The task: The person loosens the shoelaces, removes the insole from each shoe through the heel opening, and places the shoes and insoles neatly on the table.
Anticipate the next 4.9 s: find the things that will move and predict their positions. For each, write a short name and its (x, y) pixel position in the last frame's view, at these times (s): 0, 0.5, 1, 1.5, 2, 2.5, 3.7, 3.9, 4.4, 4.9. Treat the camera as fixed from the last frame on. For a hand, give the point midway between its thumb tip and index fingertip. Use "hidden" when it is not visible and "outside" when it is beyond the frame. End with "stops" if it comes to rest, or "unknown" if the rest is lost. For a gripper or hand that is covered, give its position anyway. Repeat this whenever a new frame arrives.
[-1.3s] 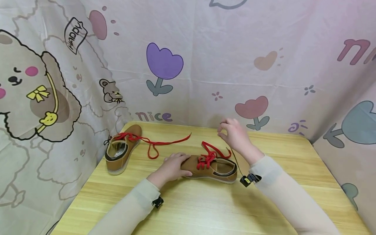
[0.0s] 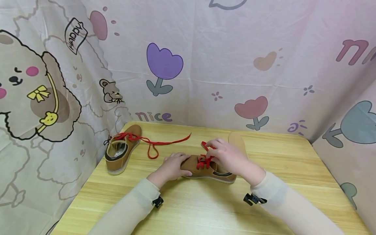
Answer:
red shoelace: (206, 159) (204, 161) (203, 160) (204, 160) (204, 160) (204, 160) (215, 149) (215, 149) (216, 150) (213, 156)
right hand: (206, 161) (203, 165) (204, 164) (205, 159) (206, 155) (204, 160) (228, 115) (233, 108) (239, 118) (235, 131)

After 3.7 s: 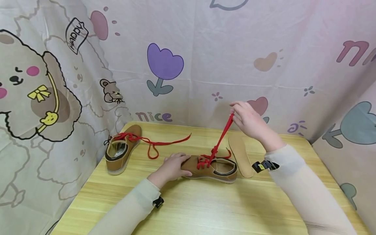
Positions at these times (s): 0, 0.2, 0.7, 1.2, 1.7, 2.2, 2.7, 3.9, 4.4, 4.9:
right hand: (229, 116) (234, 109) (239, 119) (235, 131) (223, 142) (214, 154) (215, 145) (221, 138) (222, 145) (224, 153)

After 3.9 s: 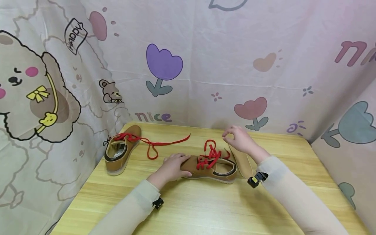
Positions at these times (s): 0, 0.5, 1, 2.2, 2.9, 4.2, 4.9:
left hand: (187, 166) (187, 166) (187, 166) (187, 166) (188, 161) (183, 162) (188, 151)
right hand: (220, 138) (222, 145) (224, 152) (225, 162) (227, 166) (222, 163) (222, 169)

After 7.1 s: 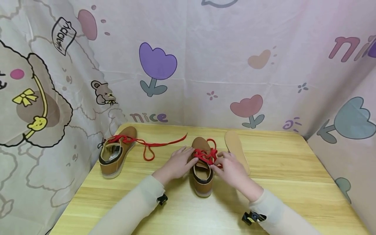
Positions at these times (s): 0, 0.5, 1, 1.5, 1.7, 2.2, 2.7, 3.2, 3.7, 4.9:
left hand: (192, 154) (190, 160) (191, 160) (186, 159) (184, 160) (185, 161) (189, 156) (188, 153) (182, 154) (188, 156)
right hand: (209, 169) (210, 168) (205, 165) (208, 164) (211, 164) (209, 162) (206, 162) (206, 159) (213, 158) (210, 160)

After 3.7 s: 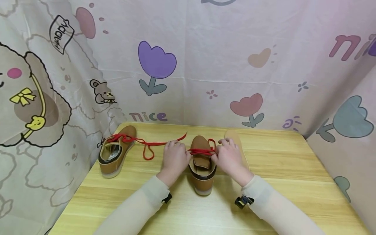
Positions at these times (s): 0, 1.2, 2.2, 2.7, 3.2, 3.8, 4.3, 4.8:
left hand: (182, 153) (187, 155) (187, 142) (192, 136) (193, 140) stops
right hand: (213, 157) (209, 159) (210, 166) (208, 169) (209, 171) (214, 169) (216, 168) (218, 172)

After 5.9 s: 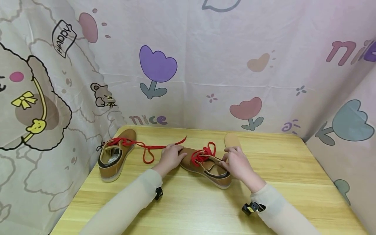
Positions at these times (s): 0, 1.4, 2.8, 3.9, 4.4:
left hand: (181, 151) (178, 157) (178, 161) (179, 165) (179, 164)
right hand: (218, 165) (220, 162) (217, 159) (211, 165) (212, 165)

